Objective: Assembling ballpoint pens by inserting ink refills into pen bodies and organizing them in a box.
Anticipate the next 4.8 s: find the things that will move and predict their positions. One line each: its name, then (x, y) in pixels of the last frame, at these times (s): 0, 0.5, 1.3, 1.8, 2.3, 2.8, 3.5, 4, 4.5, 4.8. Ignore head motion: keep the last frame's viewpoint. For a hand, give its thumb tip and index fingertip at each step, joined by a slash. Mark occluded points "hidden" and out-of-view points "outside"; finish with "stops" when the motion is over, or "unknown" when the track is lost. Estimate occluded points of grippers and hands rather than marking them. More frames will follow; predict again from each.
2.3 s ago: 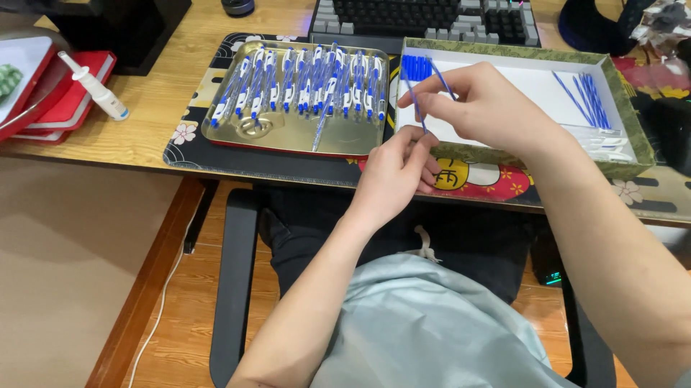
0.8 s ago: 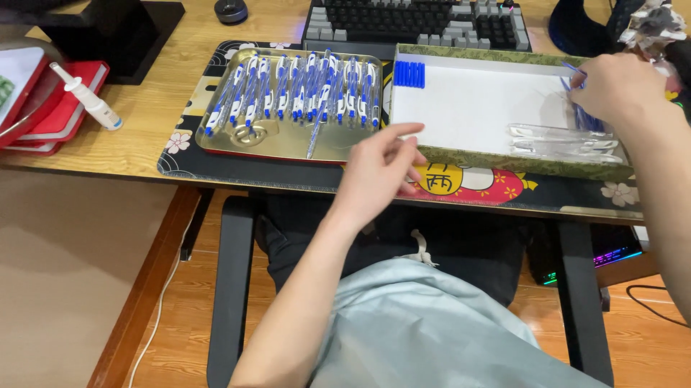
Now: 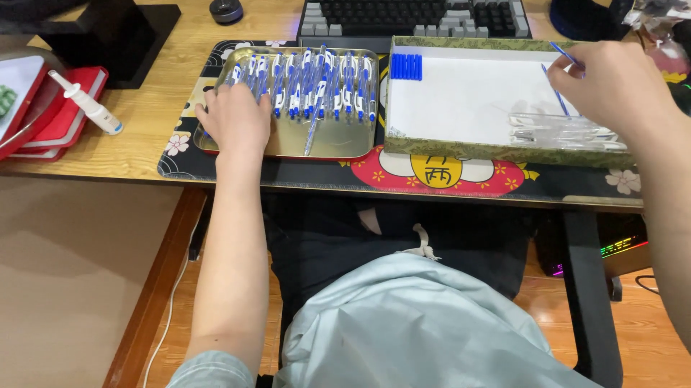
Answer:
blue ink refill: (568, 57) (558, 59) (540, 61) (502, 133) (489, 143) (511, 131) (535, 112) (559, 99) (435, 41) (407, 50)
clear pen barrel with white clip: (242, 80) (243, 85) (277, 80) (398, 138) (429, 145) (439, 152) (437, 161) (459, 189) (446, 186) (442, 186)
blue pen plunger: hidden hidden (265, 14) (386, 90) (394, 87) (421, 110) (441, 108) (495, 131) (415, 57) (406, 65)
blue ink refill: hidden hidden (283, 101) (402, 155) (437, 160) (445, 165) (437, 179) (454, 199) (445, 196) (442, 196)
left hand: (266, 94)/(252, 104) (260, 104)/(251, 102) (275, 41)/(286, 39) (403, 116)/(407, 98) (419, 119)/(419, 98) (451, 146)/(448, 121) (458, 150)/(451, 129) (484, 183)/(476, 163) (460, 170)/(463, 157) (456, 171)/(457, 159)
right hand: (565, 69)/(580, 88) (552, 77)/(560, 90) (523, 56)/(499, 79) (481, 127)/(455, 123) (465, 136)/(442, 128) (490, 123)/(459, 136) (515, 109)/(485, 112) (508, 116)/(494, 119) (421, 53)/(412, 57) (403, 56)/(398, 61)

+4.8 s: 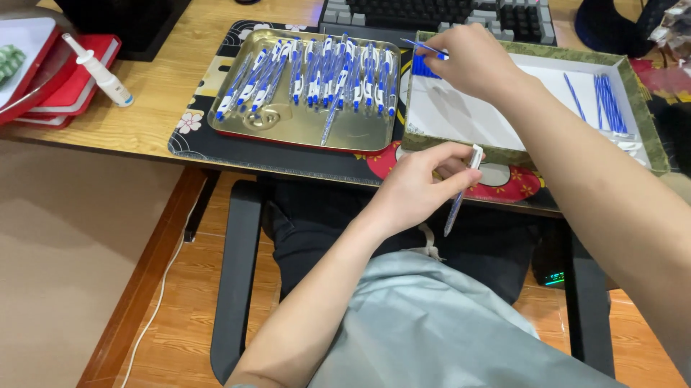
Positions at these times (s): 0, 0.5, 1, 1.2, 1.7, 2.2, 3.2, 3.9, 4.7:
blue ink refill: (432, 50) (426, 47) (457, 87) (520, 71) hidden hidden (562, 60) (444, 109) (451, 93)
clear pen barrel with white clip: (462, 191) (462, 191) (439, 124) (441, 92) (480, 42) (602, 60) (578, 133) stops
blue pen plunger: (430, 65) (428, 68) (444, 68) stops
blue ink refill: (459, 200) (457, 201) (446, 128) (452, 91) (453, 100) (459, 81) (483, 99) (495, 113) (426, 88)
left hand: (476, 176)/(477, 165) (477, 177)/(477, 166) (412, 112)/(408, 87) (394, 103)/(396, 85) (441, 138)/(445, 136) (439, 135)/(444, 133) (449, 150)/(452, 147) (452, 162)/(457, 160) (441, 138)/(451, 139)
right hand: (427, 55)/(421, 59) (428, 61)/(423, 59) (445, 95)/(447, 125) (489, 98)/(470, 85) (544, 31)/(552, 28) (584, 50)/(580, 48) (533, 78)/(525, 106) (430, 125)/(425, 122) (437, 105)/(422, 110)

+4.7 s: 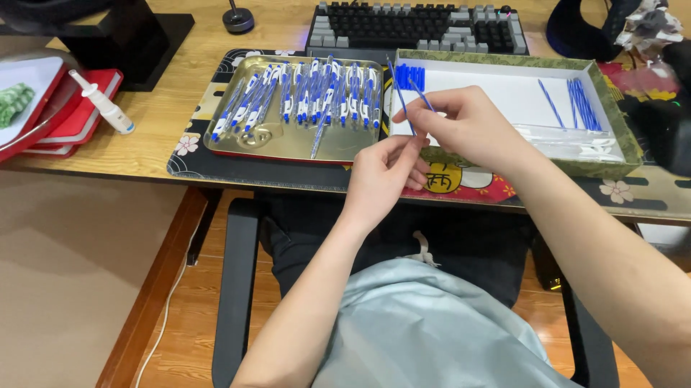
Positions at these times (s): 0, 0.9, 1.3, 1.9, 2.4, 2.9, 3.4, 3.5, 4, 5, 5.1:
blue ink refill: (425, 100) (557, 81) (549, 89) (558, 86) (562, 81) (564, 80) (570, 78) (570, 78) (564, 61) (490, 145) (492, 148)
blue ink refill: (402, 97) (577, 110) hidden hidden hidden hidden hidden hidden hidden hidden hidden
clear pen barrel with white clip: (261, 99) (261, 99) (261, 99) (261, 99) (261, 99) (261, 99) (268, 100) (266, 103) (268, 93) (434, 137) (432, 138)
blue pen plunger: hidden (247, 129) (247, 129) (247, 129) hidden hidden hidden hidden (240, 119) (397, 118) (393, 116)
blue ink refill: hidden hidden hidden hidden hidden hidden hidden hidden (269, 91) (437, 145) (434, 145)
left hand: (419, 142)/(430, 143) (422, 151)/(435, 154) (422, 153)/(435, 154) (330, 111)/(344, 109) (283, 119)/(263, 106) (272, 119)/(268, 116) (263, 122)/(257, 110) (262, 122)/(255, 111) (249, 95)/(236, 73) (426, 120)/(432, 133) (423, 121)/(429, 128)
right hand: (413, 111)/(400, 117) (561, 97)/(571, 116) (550, 103)/(563, 122) (561, 102)/(568, 100) (565, 98)/(572, 96) (572, 99)/(577, 98) (576, 98)/(586, 96) (578, 97)/(587, 95) (559, 74)/(560, 77) (458, 142)/(451, 141) (461, 143)/(454, 141)

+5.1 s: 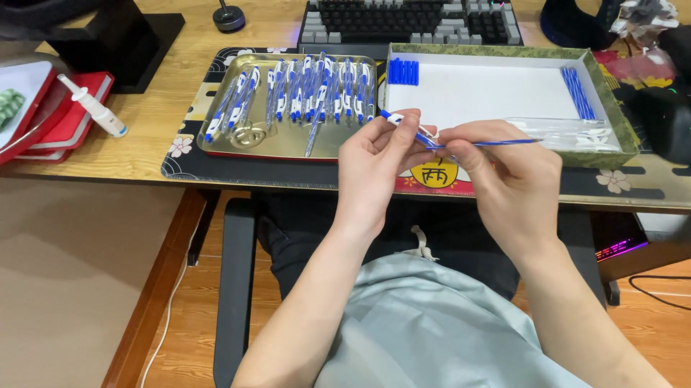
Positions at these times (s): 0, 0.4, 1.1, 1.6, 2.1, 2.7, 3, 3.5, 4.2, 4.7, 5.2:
blue ink refill: (486, 143) (482, 146) (492, 137) (496, 126) (534, 109) (521, 72) (452, 49) (402, 66) (414, 62) (477, 121) (461, 49)
clear pen barrel with white clip: (422, 136) (424, 141) (438, 144) (448, 159) (444, 171) (441, 185) (426, 177) (422, 180) (421, 170) (423, 125) (427, 82)
blue pen plunger: (384, 113) (381, 112) (399, 107) (428, 115) (446, 119) (470, 111) (428, 63) (399, 73) (414, 74) stops
blue ink refill: (428, 141) (432, 146) (443, 150) (453, 169) (442, 184) (438, 194) (426, 188) (425, 192) (425, 181) (432, 129) (426, 95)
left hand: (415, 117)/(422, 124) (411, 117)/(418, 123) (429, 130)/(428, 110) (450, 154)/(448, 135) (455, 156)/(457, 140) (452, 166)/(461, 169) (437, 157)/(446, 157) (436, 159)/(441, 163) (423, 150)/(433, 131) (386, 117)/(389, 107) (422, 148)/(428, 148)
right hand: (453, 139)/(447, 137) (454, 141)/(445, 132) (462, 132)/(450, 129) (481, 125)/(466, 152) (506, 118)/(480, 106) (486, 82)/(466, 94) (438, 64)/(425, 68) (401, 74)/(397, 79) (404, 69)/(412, 86) (459, 141)/(441, 126) (431, 72)/(426, 77)

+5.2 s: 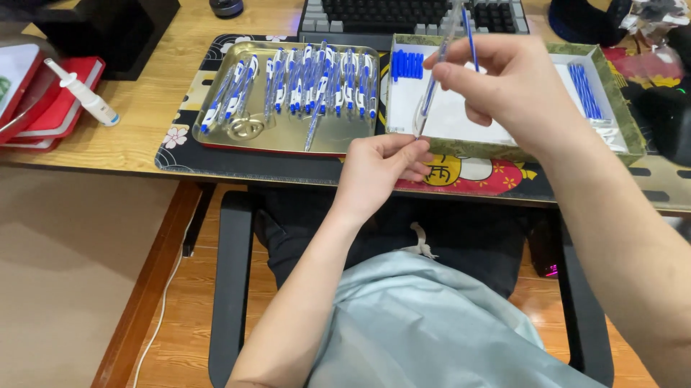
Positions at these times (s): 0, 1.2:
blue ink refill: (471, 41) (578, 112)
clear pen barrel with white clip: (435, 75) (554, 121)
right hand: (438, 65)/(433, 70) (560, 139)/(565, 139)

